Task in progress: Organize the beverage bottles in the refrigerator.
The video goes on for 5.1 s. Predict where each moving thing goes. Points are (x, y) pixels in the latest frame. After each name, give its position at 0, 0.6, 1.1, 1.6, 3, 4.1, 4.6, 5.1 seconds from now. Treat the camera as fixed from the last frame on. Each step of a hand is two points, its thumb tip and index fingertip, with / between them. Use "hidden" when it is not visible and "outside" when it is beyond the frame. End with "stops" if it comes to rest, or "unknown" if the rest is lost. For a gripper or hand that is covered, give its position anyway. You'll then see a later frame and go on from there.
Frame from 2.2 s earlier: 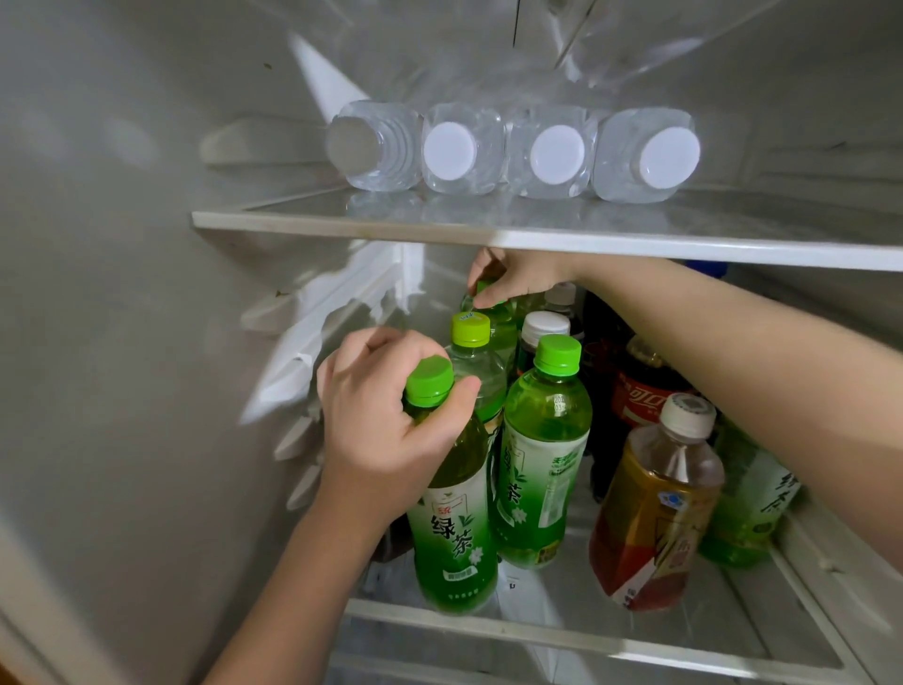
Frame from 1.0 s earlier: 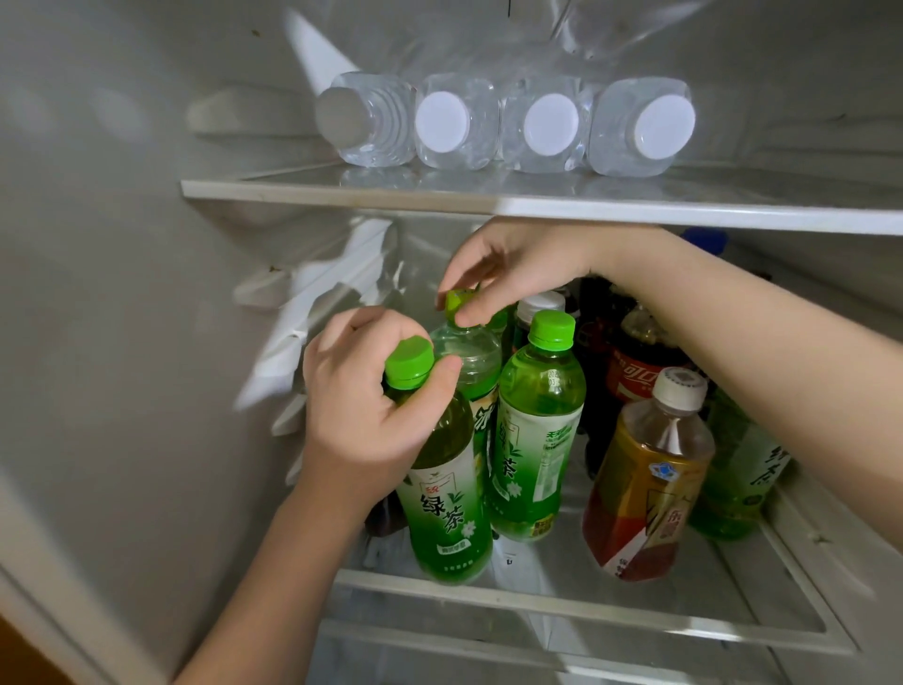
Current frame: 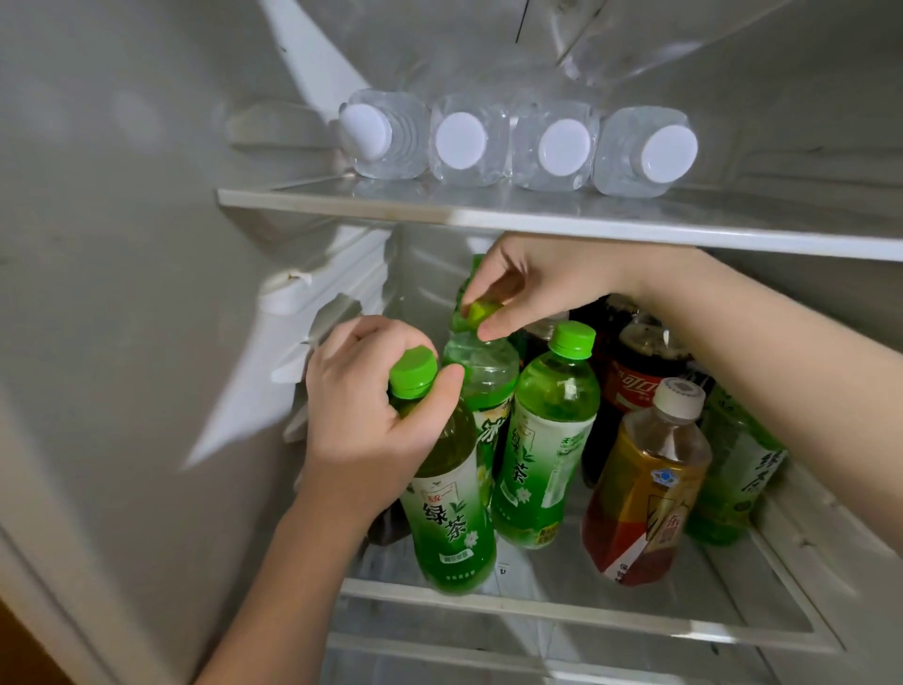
green tea bottle with green cap: (444, 487) (445, 486) (445, 486) (445, 485) (447, 481) (460, 480) (472, 488) (468, 519)
iced green tea bottle with lime cap: (483, 388) (431, 340) (420, 328) stops
green tea bottle with green cap: hidden (477, 342) (479, 341) (479, 345) (498, 317) stops
Suntory oolong tea bottle: (557, 292) (557, 292) (557, 292) (557, 292) hidden (573, 315) (598, 315) (668, 354)
left hand: (453, 360)/(432, 367) (459, 361)/(437, 365) (465, 362)/(440, 366) (459, 365)/(437, 368) (468, 360)/(442, 361) (495, 362)/(465, 354) (536, 365)/(494, 327) (555, 403)/(515, 335)
right hand: (475, 333)/(460, 322) (400, 290)/(411, 285) (477, 297)/(460, 282) (459, 284)/(476, 289) (517, 265)/(518, 272) (566, 256)/(582, 267) (605, 287)/(620, 267) (726, 307)/(725, 286)

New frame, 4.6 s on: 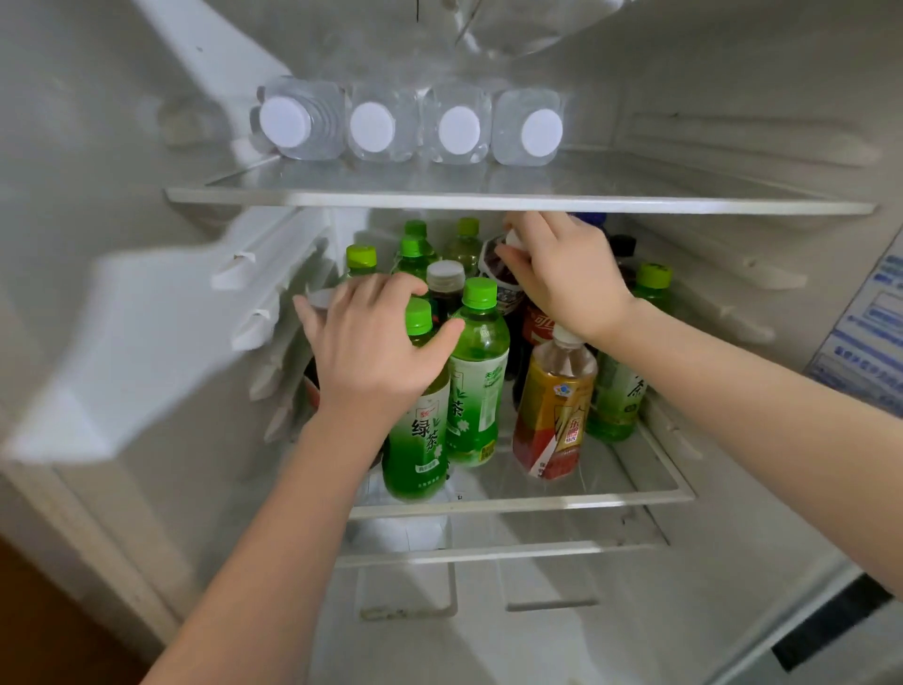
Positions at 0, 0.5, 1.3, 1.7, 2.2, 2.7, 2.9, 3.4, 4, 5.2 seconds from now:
green tea bottle with green cap: (418, 417) (417, 437) (417, 423) (417, 421) (418, 415) (409, 411) stops
Suntory oolong tea bottle: (504, 268) (542, 296) (744, 332) (696, 418) (674, 415) (669, 404) (663, 401) (670, 392) stops
gold and red energy drink bottle: (555, 403) (555, 403) (555, 403) (555, 403) (555, 403) (555, 403) (555, 403) (555, 403) (555, 403) (577, 400)
left hand: (457, 312)/(422, 285) (475, 341)/(440, 290) (496, 327)/(482, 266) (498, 331)/(481, 268) (502, 331)/(485, 273) (626, 296)/(628, 245) (655, 297)/(654, 233) (644, 329)/(655, 263) (629, 292)/(640, 240) (576, 358)/(602, 284)
right hand: (509, 245)/(520, 227) (581, 255)/(583, 239) outside (747, 313)/(751, 297) (682, 337)/(705, 292) (615, 399)/(726, 318) (611, 440)/(668, 394) (622, 432)/(679, 386) (619, 429)/(678, 385) (624, 439)/(685, 404)

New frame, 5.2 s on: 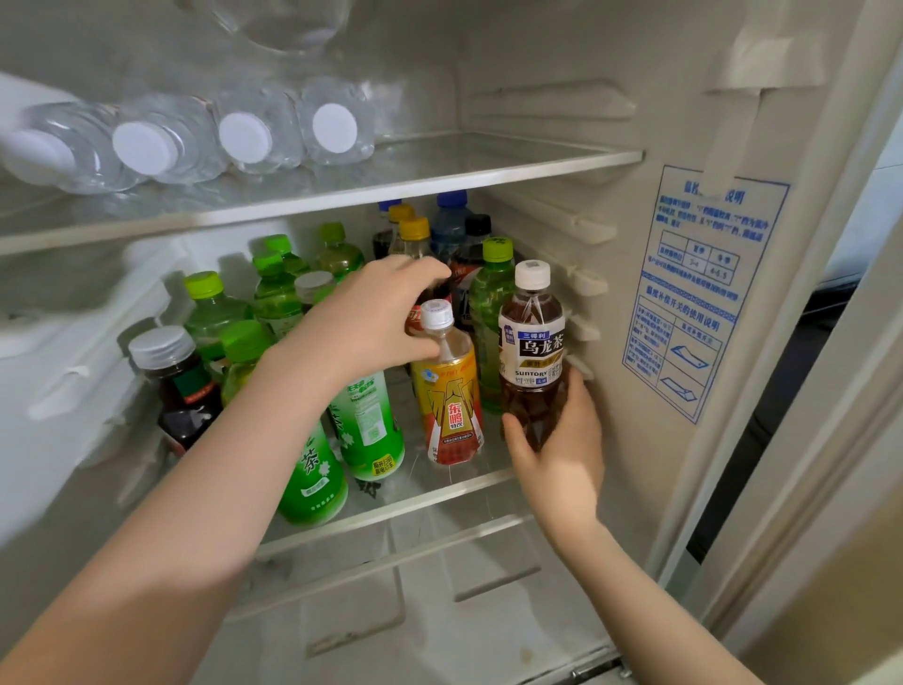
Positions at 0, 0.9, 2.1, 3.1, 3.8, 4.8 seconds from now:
dark tea bottle with teal neck label: (316, 294) hidden (281, 327) (255, 347) stops
gold and red energy drink bottle: (447, 387) (438, 391) (435, 389) (429, 422) stops
left hand: (440, 345)/(451, 268) (330, 280)/(336, 251) (286, 336)/(300, 303) (241, 269)/(257, 246) (254, 286)/(266, 264) (250, 293)/(255, 281)
right hand: (510, 412)/(559, 365) (408, 296)/(405, 285) (407, 307)/(401, 303) (364, 295)/(372, 277) (361, 348)/(365, 300) (344, 318)/(345, 279)

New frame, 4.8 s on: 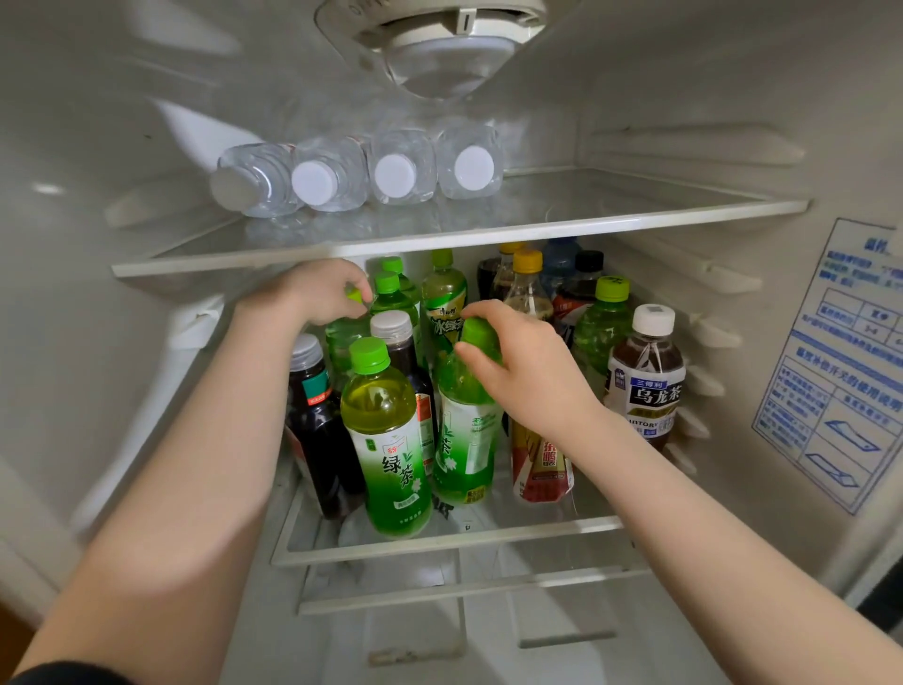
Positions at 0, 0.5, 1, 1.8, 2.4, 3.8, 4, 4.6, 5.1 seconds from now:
green tea bottle with green cap: (467, 414) (485, 435) (499, 435) (501, 434) (505, 434) (501, 432) (502, 431) (502, 435) (507, 438)
iced green tea bottle with lime cap: (347, 342) (340, 367) (354, 357) (380, 338) (458, 308) (454, 302) (436, 314) stops
dark tea bottle with teal neck label: (412, 379) (406, 393) (441, 403) (455, 393) stops
left hand: (367, 309)/(372, 298) (419, 334)/(417, 312) (464, 322)/(460, 317) (384, 315)/(396, 304) (454, 293)/(463, 284) (447, 314)/(466, 274) (446, 290)/(441, 257) (463, 351)/(473, 322) (456, 342)/(475, 313)
right hand: (456, 343)/(459, 306) (462, 358)/(469, 315) (493, 355)/(505, 309) (499, 356)/(511, 312) (507, 359)/(521, 315) (506, 355)/(519, 315) (503, 356)/(517, 317) (503, 357)/(515, 316) (513, 365)/(526, 321)

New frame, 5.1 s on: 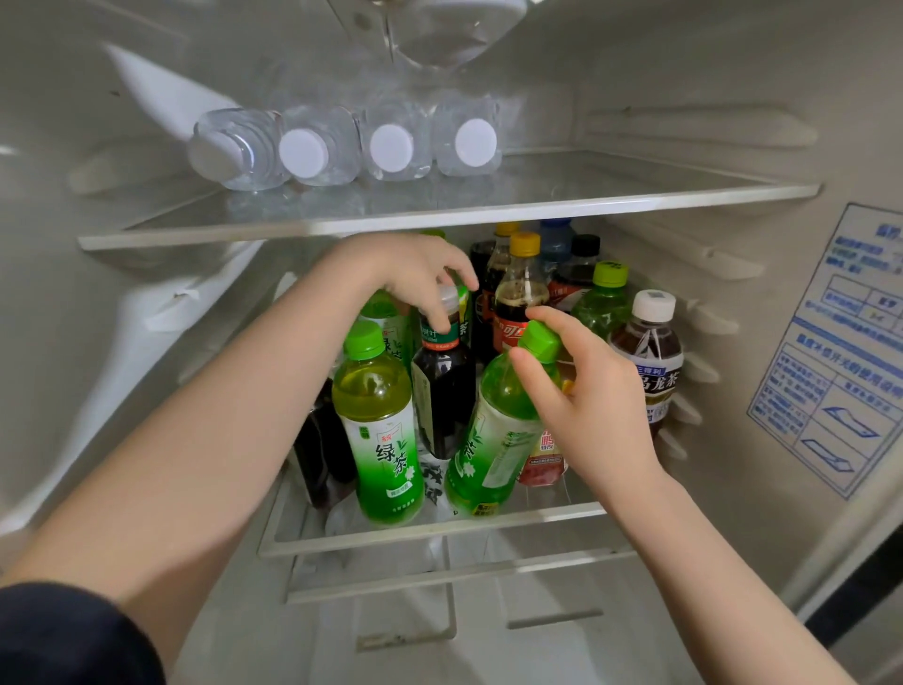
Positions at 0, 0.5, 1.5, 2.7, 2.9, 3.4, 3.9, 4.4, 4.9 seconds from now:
green tea bottle with green cap: (380, 428) (380, 428) (380, 428) (386, 388) (381, 379) (377, 368) (320, 377) stops
green tea bottle with green cap: (502, 422) (504, 421) (508, 423) (463, 424) (458, 424) (453, 421) (451, 422) (428, 420) (402, 417)
dark tea bottle with teal neck label: (444, 379) (449, 372) (454, 363) (388, 399) stops
dark tea bottle with teal neck label: (325, 445) (325, 445) (325, 445) (325, 445) (325, 445) (325, 445) (325, 445) (302, 419) (294, 449)
left hand: (450, 324)/(468, 295) (443, 333)/(449, 298) (457, 326)/(456, 289) (397, 363)/(393, 284) (392, 351)/(384, 271) (390, 347)/(386, 268) (341, 302)/(297, 258) (339, 383)/(309, 369) (330, 405)/(299, 396)
right hand: (513, 348)/(525, 303) (511, 351)/(525, 307) (512, 352)/(524, 305) (461, 343)/(473, 296) (453, 342)/(463, 299) (445, 341)/(457, 295) (445, 341)/(454, 298) (430, 340)/(437, 289) (397, 389)/(430, 318)

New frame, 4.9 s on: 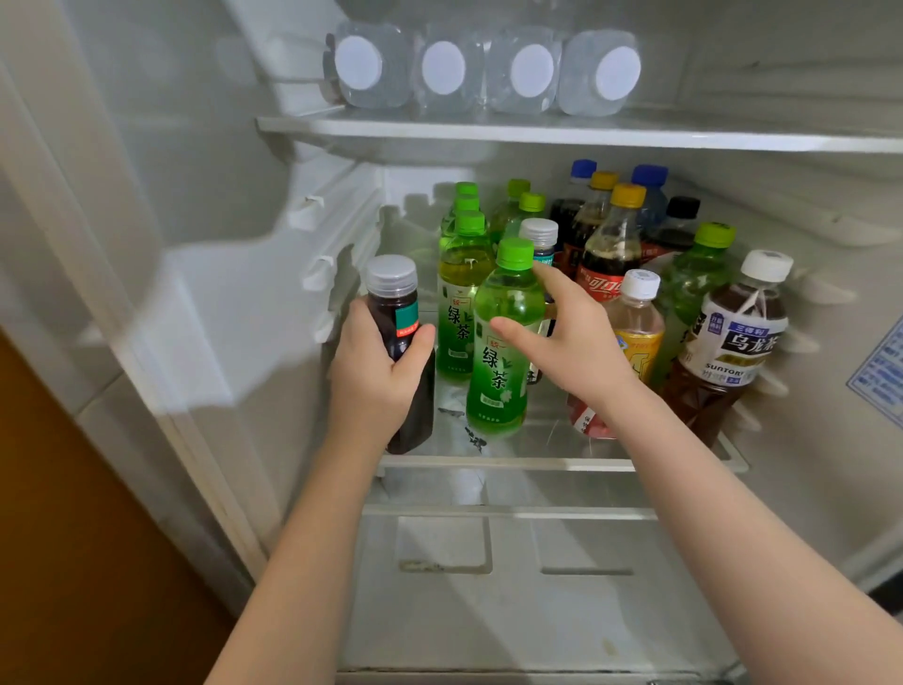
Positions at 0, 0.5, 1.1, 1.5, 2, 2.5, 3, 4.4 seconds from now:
green tea bottle with green cap: (504, 342) (460, 340) (460, 342) (457, 345) (459, 345) (463, 335) stops
dark tea bottle with teal neck label: (404, 356) (375, 377) (374, 382) (374, 380) (376, 379) (513, 410) (568, 379) (541, 356)
left hand: (427, 327)/(397, 315) (404, 350)/(369, 332) (404, 351)/(374, 337) (406, 349)/(375, 337) (405, 348)/(374, 333) (545, 384)/(523, 339) (613, 398)/(556, 279) (479, 411)/(449, 351)
right hand: (492, 320)/(527, 257) (455, 317)/(470, 256) (461, 315)/(484, 249) (459, 318)/(474, 252) (461, 322)/(485, 249) (601, 289)/(575, 275) (569, 291)/(571, 246) (513, 262)/(575, 248)

